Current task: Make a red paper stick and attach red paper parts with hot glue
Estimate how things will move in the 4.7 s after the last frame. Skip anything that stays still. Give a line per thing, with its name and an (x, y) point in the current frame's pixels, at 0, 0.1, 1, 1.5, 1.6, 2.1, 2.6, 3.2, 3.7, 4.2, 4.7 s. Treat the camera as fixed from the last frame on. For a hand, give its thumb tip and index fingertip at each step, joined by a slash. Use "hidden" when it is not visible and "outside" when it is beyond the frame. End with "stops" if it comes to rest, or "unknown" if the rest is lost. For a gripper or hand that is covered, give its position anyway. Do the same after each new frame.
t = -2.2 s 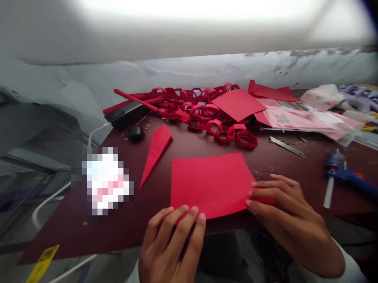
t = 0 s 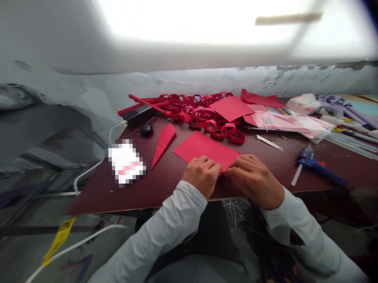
red paper sheet / rolled stick: (206, 152) (214, 149) (208, 157) (209, 155) (209, 155) (209, 154) (210, 153) stops
left hand: (218, 170)/(217, 173) (216, 157)/(215, 152) (212, 150)/(210, 149) (209, 147)/(209, 147) (209, 147)/(209, 146) (210, 146)/(208, 147) (211, 145)/(208, 146) stops
right hand: (230, 172)/(226, 177) (224, 157)/(222, 162) (213, 147)/(213, 151) (214, 145)/(214, 147) stops

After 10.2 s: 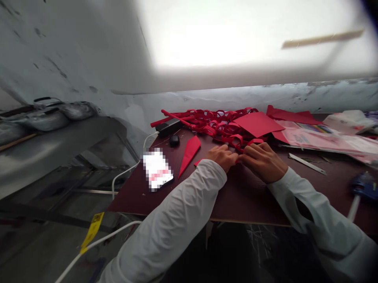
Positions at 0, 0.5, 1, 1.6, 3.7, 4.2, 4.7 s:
red paper sheet / rolled stick: (237, 161) (237, 160) (238, 159) (239, 160) (211, 149) (234, 160) (235, 160)
right hand: (241, 159)/(241, 160) (240, 159)/(240, 159) (240, 158)/(241, 160) (242, 157)/(243, 159) (212, 142)/(208, 137) (242, 147)/(241, 144) unknown

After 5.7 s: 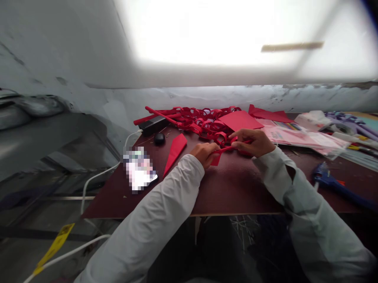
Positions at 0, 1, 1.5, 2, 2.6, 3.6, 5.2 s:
red paper sheet / rolled stick: (219, 152) (229, 144) (230, 143) (232, 139) (224, 142) (222, 144) (221, 162)
left hand: (217, 155)/(220, 152) (226, 156)/(224, 153) (234, 151)/(227, 156) (231, 146)/(226, 153) (225, 146)/(222, 150) (229, 151)/(220, 152) (216, 164)/(219, 163)
right hand: (232, 142)/(230, 139) (239, 136)/(240, 137) (232, 138)/(234, 142) (225, 145)/(227, 146) (226, 142)/(224, 142) (225, 144)/(221, 145) (225, 162)/(226, 164)

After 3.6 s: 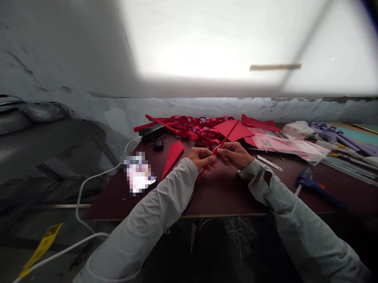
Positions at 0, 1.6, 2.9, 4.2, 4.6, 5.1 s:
red paper sheet / rolled stick: (216, 151) (215, 167) (217, 164) (213, 162) stops
blue hot glue gun: (309, 182) (309, 182) (323, 161) hidden (237, 161) (238, 161)
left hand: (221, 157)/(214, 158) (211, 169)/(213, 168) (212, 169)/(211, 164) (211, 166)/(209, 158) stops
right hand: (218, 150)/(215, 152) (219, 167)/(219, 169) (325, 169)/(315, 172) unknown

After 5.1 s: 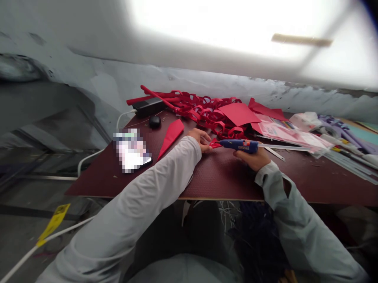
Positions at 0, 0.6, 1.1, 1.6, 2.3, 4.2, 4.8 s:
blue hot glue gun: (243, 146) (253, 142) (249, 144) (247, 146) (251, 145) (301, 165) (303, 167)
right hand: (234, 152)/(240, 153) (242, 148)/(242, 147) (238, 151)/(243, 151) (236, 153)/(240, 147) (241, 152)/(242, 150) (301, 166)/(313, 159) (224, 149)/(221, 146)

